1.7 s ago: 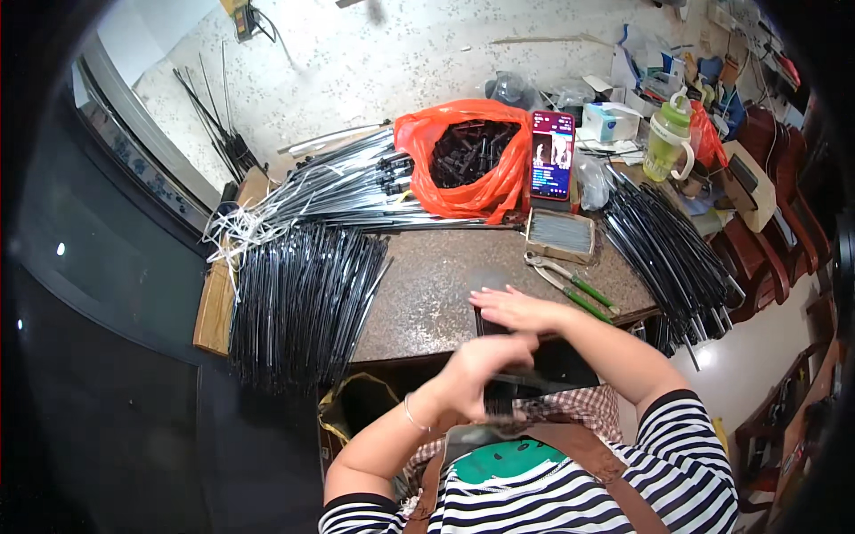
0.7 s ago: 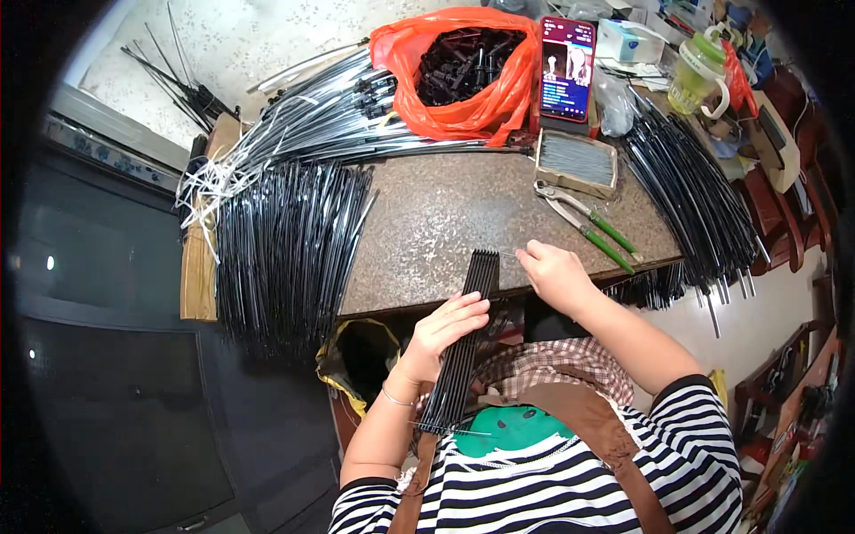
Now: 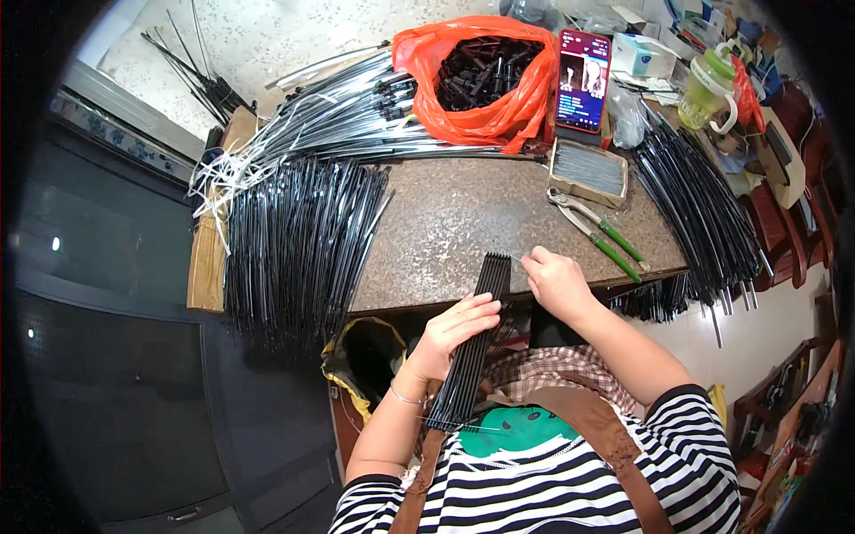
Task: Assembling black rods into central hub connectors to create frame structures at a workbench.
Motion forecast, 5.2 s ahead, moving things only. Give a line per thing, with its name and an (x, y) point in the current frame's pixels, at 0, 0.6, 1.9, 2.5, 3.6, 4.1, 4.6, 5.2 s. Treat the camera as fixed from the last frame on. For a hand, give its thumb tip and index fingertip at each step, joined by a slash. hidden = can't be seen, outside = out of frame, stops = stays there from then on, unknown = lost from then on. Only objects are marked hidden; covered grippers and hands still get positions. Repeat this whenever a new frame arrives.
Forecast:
bundle of black umbrella ribs: (473, 342) (469, 341) (588, 218) (569, 178) (526, 271) (509, 271) (518, 241) (514, 226)
metal shaft with black hub: hidden hidden hidden hidden (494, 312) (503, 306) (506, 283) (507, 221)
thin metal tie wire: (512, 258) (513, 255) hidden (577, 114) (515, 231) (502, 222) (505, 182) (510, 147)
left hand: (498, 362)/(504, 333) (496, 364)/(502, 331) (438, 158)/(441, 155) (415, 159)/(422, 155) (488, 276)/(464, 216) (493, 277)/(465, 226) (503, 268)/(462, 188) (480, 211)/(518, 140)
right hand: (542, 288)/(539, 279) (549, 262)/(551, 255) (653, 226)/(596, 196) (589, 151)/(574, 121) (548, 259)/(539, 203) (535, 251)/(532, 186) (538, 209)/(533, 141) (559, 175)/(543, 110)

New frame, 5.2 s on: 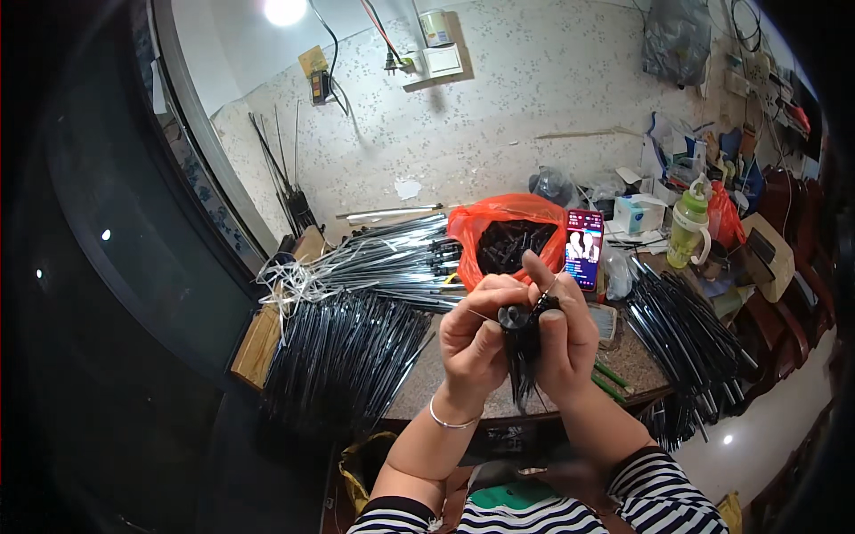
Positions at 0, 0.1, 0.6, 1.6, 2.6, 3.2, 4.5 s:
bundle of black umbrella ribs: (522, 354) (519, 353) (512, 348) (487, 373) (477, 410) (441, 399) (449, 397)
metal shaft with black hub: (518, 351) (517, 350) (511, 344) (486, 369) (477, 407) (440, 395) (451, 392)
green-handled pliers: (601, 374) (601, 374) (601, 374) (601, 374) (579, 380) (531, 402) (523, 412)
thin metal tie wire: (524, 308) (527, 304) (518, 285) (502, 348) (494, 409) (458, 392) hidden
left hand: (504, 343)/(529, 304) (504, 344)/(532, 304) (514, 324)/(499, 291) (530, 401)/(508, 357) (521, 422)/(501, 412) (483, 405)/(465, 397) (485, 412)/(480, 388)
right hand: (551, 324)/(544, 286) (551, 320)/(543, 272) (536, 314)/(530, 278) (508, 391)/(510, 372) (606, 427)/(601, 395) (589, 444)/(589, 428) (567, 452)/(560, 419)

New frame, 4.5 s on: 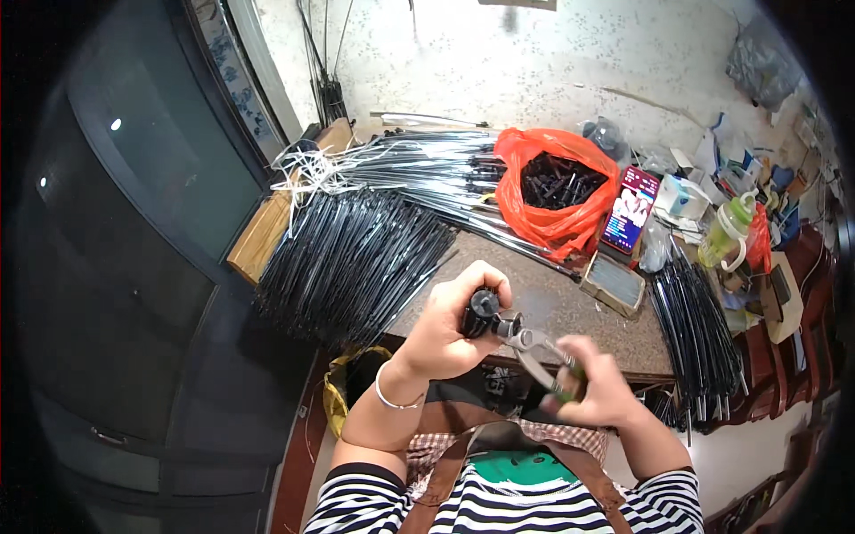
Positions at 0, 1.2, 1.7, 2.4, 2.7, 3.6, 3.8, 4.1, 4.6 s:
bundle of black umbrella ribs: (477, 320) (479, 340) (481, 334) (593, 319) (556, 335) (588, 323) (594, 328) (587, 317) (560, 305)
metal shaft with black hub: (480, 315) (477, 331) (483, 329) (647, 280) (575, 310) (612, 317) (625, 315) (612, 295) (582, 253)
green-handled pliers: (538, 355) (535, 367) (598, 332) (615, 341) stops
left hand: (510, 345)/(514, 318) (544, 347)/(522, 293) (528, 356)/(530, 318) (519, 378)/(549, 322) (574, 330)/(586, 303) (540, 209)/(545, 198) (538, 217)/(535, 215) (541, 182)/(557, 179) (604, 209)/(615, 201)
right hand: (573, 410)/(575, 373) (549, 414)/(550, 401) (603, 368)/(621, 361) (641, 303)/(640, 291) (578, 342)/(577, 322) (608, 339)/(616, 325) (623, 336)/(631, 324) (611, 313)/(614, 315) (568, 293)/(584, 291)

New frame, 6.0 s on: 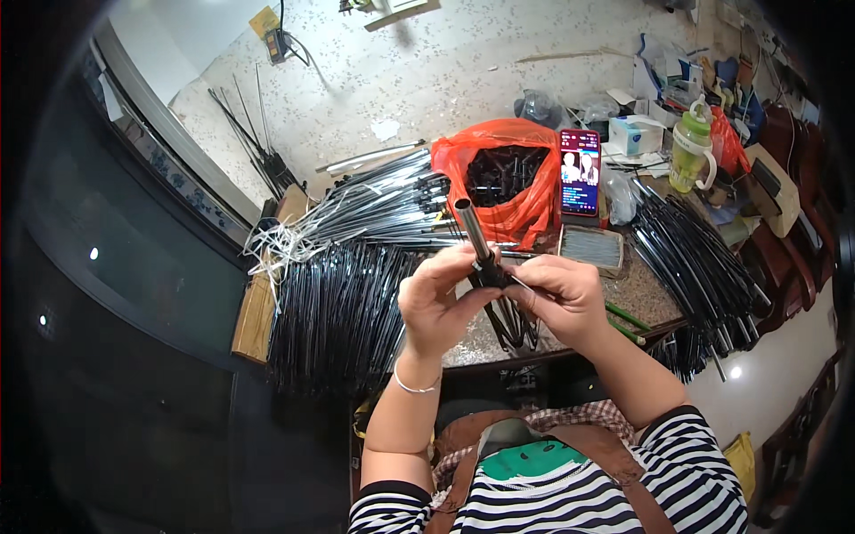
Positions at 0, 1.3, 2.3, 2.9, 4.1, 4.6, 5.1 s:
bundle of black umbrella ribs: (509, 314) (543, 325) (537, 336) (526, 333) (492, 363) (469, 328) (491, 359)
metal shaft with black hub: (492, 274) (560, 287) (543, 302) (517, 299) (486, 332) (419, 332) (479, 320)
green-handled pliers: (615, 318) (615, 318) (615, 318) (615, 318) (615, 318) (615, 318) (575, 326)
black plastic runner sleeve: (488, 268) (564, 277) (544, 296) (516, 291) (485, 329) (417, 332) (478, 313)
left hand: (504, 308)/(480, 275) (554, 315)/(554, 303) (545, 327)/(542, 300) (523, 327)/(512, 288) (546, 348)/(550, 326) (478, 316)/(474, 283) (535, 344)/(526, 297)
right hand: (524, 307)/(520, 289) (576, 309)/(574, 279) (562, 324)/(570, 303) (548, 317)/(545, 305) (520, 344)/(538, 313) (577, 341)/(572, 321) (598, 361)/(591, 355)

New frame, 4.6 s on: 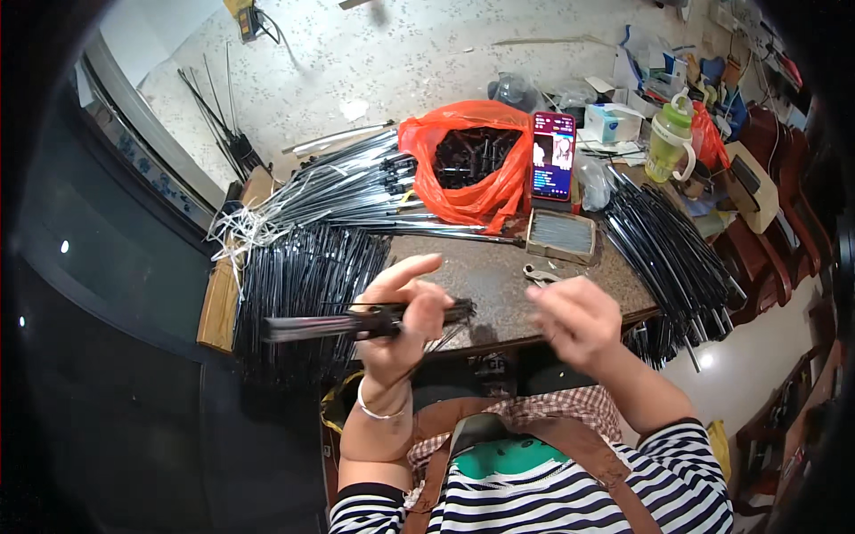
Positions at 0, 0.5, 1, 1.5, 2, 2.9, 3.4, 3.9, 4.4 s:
bundle of black umbrella ribs: (434, 316) (458, 348) (431, 353) (416, 349) (433, 352) (448, 349) (464, 376) (467, 355) (485, 338)
metal shaft with black hub: (381, 322) (445, 307) (413, 314) (407, 310) (424, 308) (438, 308) (431, 323) (423, 317) (434, 313)
green-handled pliers: (561, 288) (547, 313) (522, 337) (530, 323) (519, 348) (508, 356) (509, 348) (540, 277) (558, 297)
black plastic runner sleeve: (378, 322) (444, 301) (411, 309) (408, 305) (423, 302) (438, 304) (426, 319) (412, 309) (411, 302)
left hand: (443, 304)/(439, 269) (505, 333)/(495, 284) (492, 368)/(466, 269) (456, 322)/(467, 276) (498, 360)/(481, 283) (512, 322)/(485, 305) (510, 332)/(481, 315) (489, 328)/(486, 281) (405, 338)/(465, 291)
right hand: (548, 330)/(544, 310) (570, 350)/(563, 344) (588, 367)/(580, 356) (587, 352)/(572, 332) (572, 382)/(557, 373) (541, 409)/(529, 404) (536, 386)/(531, 368) (567, 318)/(578, 309) (538, 345)/(551, 299)

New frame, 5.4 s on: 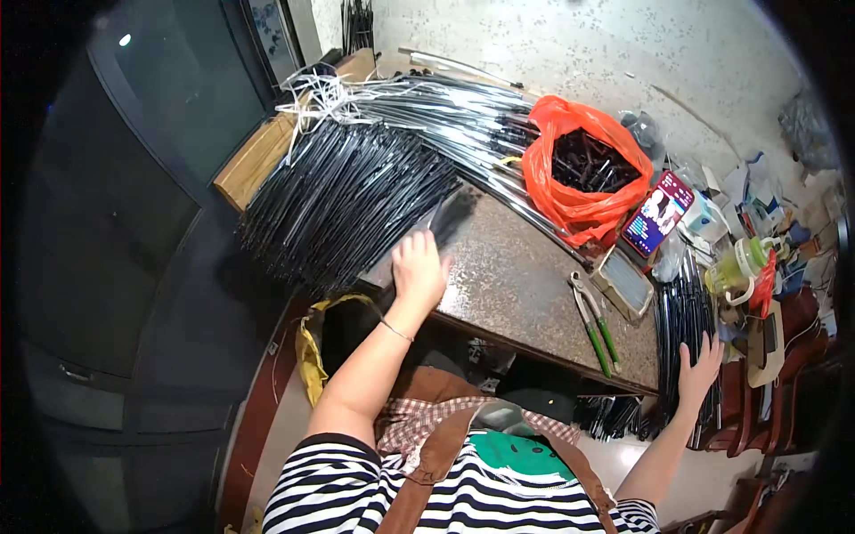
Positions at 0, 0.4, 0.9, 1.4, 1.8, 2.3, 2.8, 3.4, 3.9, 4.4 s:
bundle of black umbrella ribs: (444, 224) (467, 273) (598, 262) (649, 310) (626, 316) (537, 324) (548, 312) (507, 271) (572, 250) (518, 239)
left hand: (464, 280)/(440, 252) (481, 330)/(466, 279) (576, 310)/(570, 298) (499, 249)/(480, 235) (559, 383)/(550, 375) (536, 445)/(522, 451) (520, 347)/(523, 353) (478, 138)/(490, 126) (500, 207)/(520, 201) (531, 228)/(549, 241)
right hand: (691, 360)/(712, 345) (603, 353)/(609, 332) (616, 346)/(632, 304) (710, 303)/(690, 303) (700, 252)/(687, 265) (558, 376)/(537, 405) (566, 389)/(554, 409) (537, 398)/(524, 404) (574, 375)/(555, 384) (528, 368)/(512, 371)

